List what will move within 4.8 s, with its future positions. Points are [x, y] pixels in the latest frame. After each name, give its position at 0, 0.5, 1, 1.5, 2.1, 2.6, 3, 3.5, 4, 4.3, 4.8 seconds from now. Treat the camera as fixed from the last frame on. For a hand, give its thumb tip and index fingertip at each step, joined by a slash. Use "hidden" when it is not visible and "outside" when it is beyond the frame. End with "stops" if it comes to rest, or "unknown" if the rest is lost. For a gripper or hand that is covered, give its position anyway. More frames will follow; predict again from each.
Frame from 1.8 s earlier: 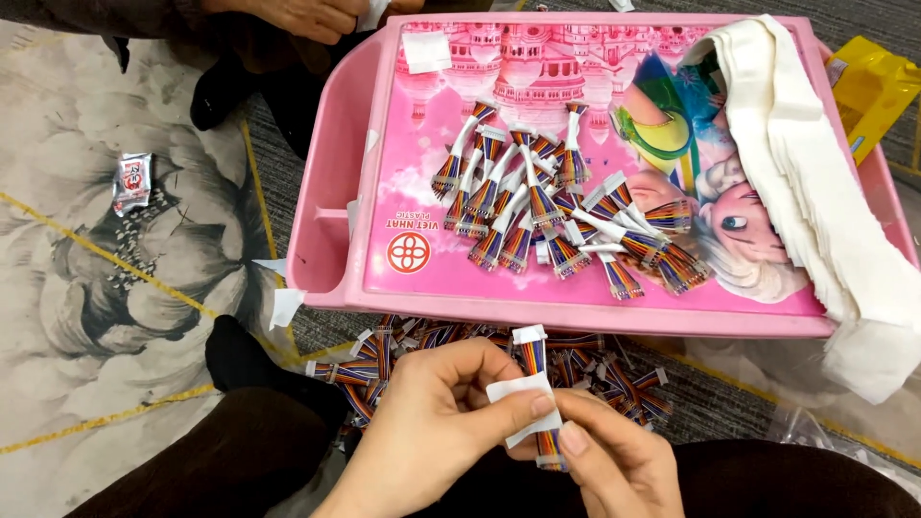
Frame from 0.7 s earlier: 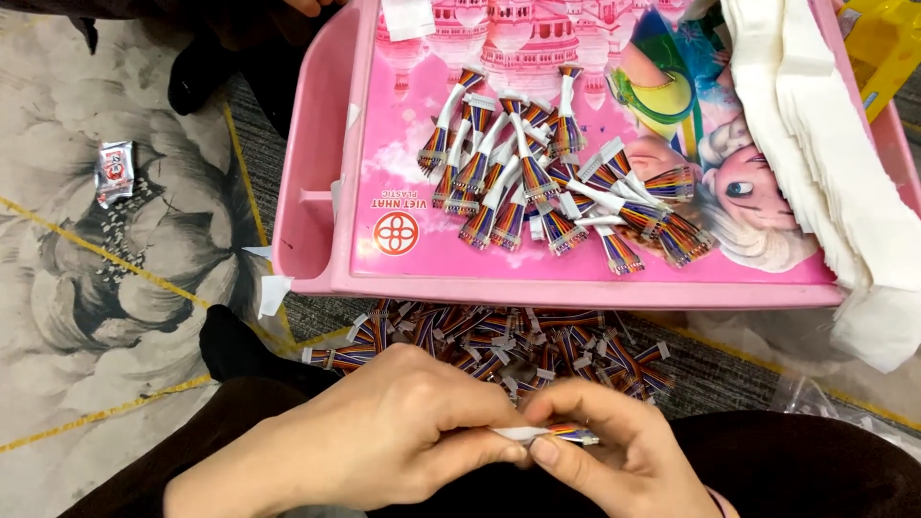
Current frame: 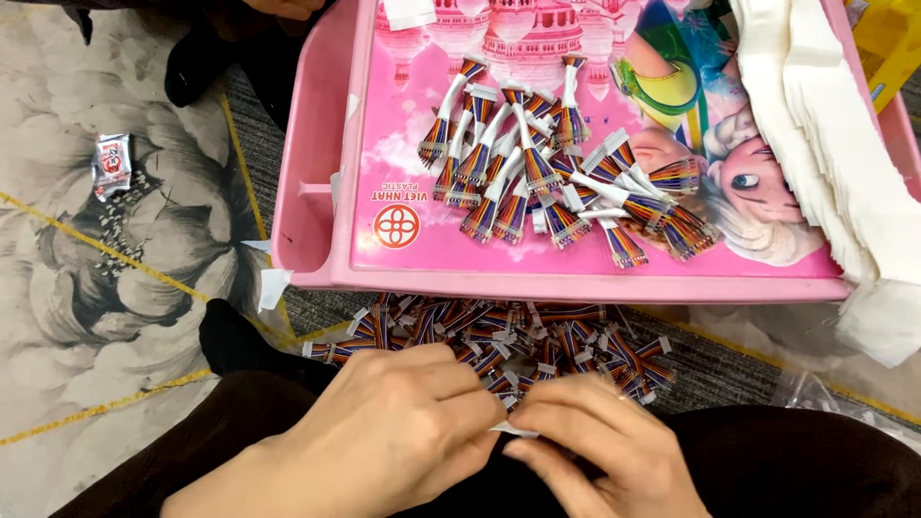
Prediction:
multicolored ribbon cable with white connectors: [509, 429] [508, 443] [544, 394] [517, 111] [492, 143] stops
white fabric tape piece: [509, 429] [508, 443] [546, 395] hidden hidden hidden hidden hidden hidden hidden hidden
multicolored ribbon cable with white connectors: hidden hidden hidden hidden hidden [523, 389] [527, 381] [529, 412] [525, 393] [518, 395] [543, 380]
left hand: [487, 435]/[477, 425] [503, 450]/[470, 441] [543, 409]/[555, 406] [566, 124]/[506, 53] [485, 415]/[478, 400] [510, 364]/[521, 343] [508, 357]/[521, 318] [515, 417]/[517, 416] [476, 373]/[488, 341] [468, 360]/[475, 345] [215, 250]/[232, 286]
right hand: [521, 450]/[520, 426] [520, 459]/[514, 437] [557, 410]/[527, 424] [566, 393]/[569, 383] [550, 391]/[560, 384] [529, 397]/[521, 399] [541, 393]/[521, 409] [540, 431]/[517, 441] [537, 414]/[519, 410] [534, 419]/[516, 416] [557, 400]/[534, 398]

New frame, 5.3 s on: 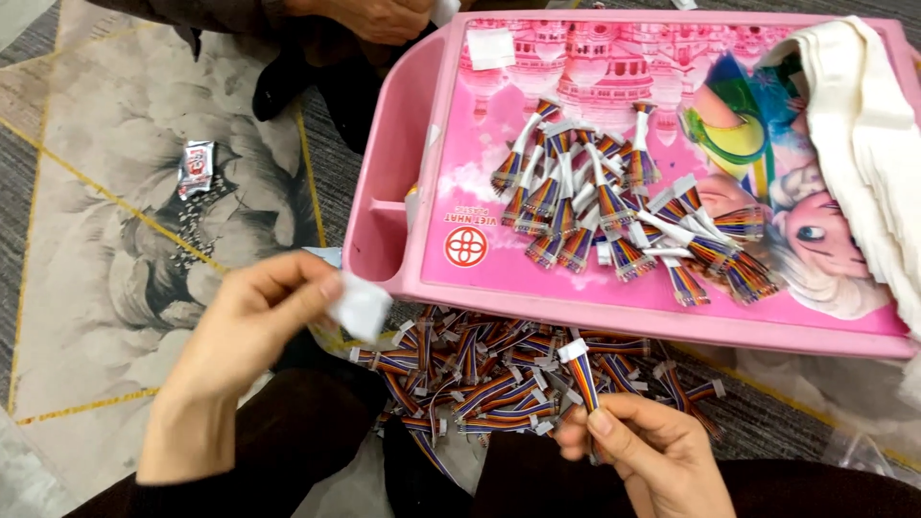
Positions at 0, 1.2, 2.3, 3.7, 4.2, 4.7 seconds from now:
multicolored ribbon cable with white connectors: [589, 400] [572, 400] [573, 457] [548, 431] [557, 131] [545, 137]
white fabric tape piece: [360, 307] [559, 406] [568, 456] [545, 429] [558, 132] [545, 137]
left hand: [338, 297]/[348, 300] [575, 412]/[563, 427] [549, 475]/[528, 470] [577, 467]/[598, 431] [604, 162]/[566, 88] [587, 395]/[594, 389]
right hand: [602, 426]/[576, 416] [599, 442]/[574, 408] [584, 480]/[572, 439] [594, 439]/[566, 439] [635, 406]/[645, 401] [613, 393]/[593, 395]

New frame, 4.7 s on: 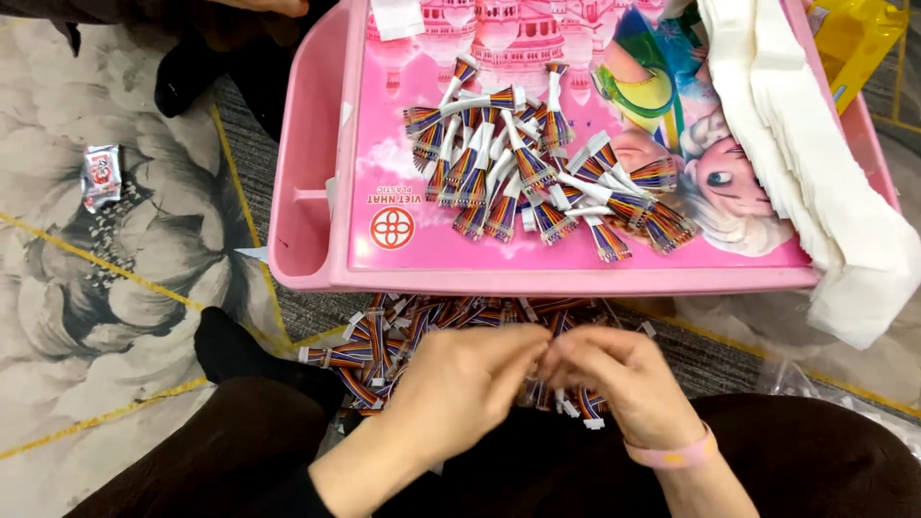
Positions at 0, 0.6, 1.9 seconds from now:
multicolored ribbon cable with white connectors: [544, 367] [521, 379] [541, 373]
left hand: [529, 362]/[537, 355] [531, 362]/[540, 318] [309, 186]/[322, 178]
right hand: [562, 357]/[545, 362] [538, 390]/[507, 415] [552, 402]/[536, 395]

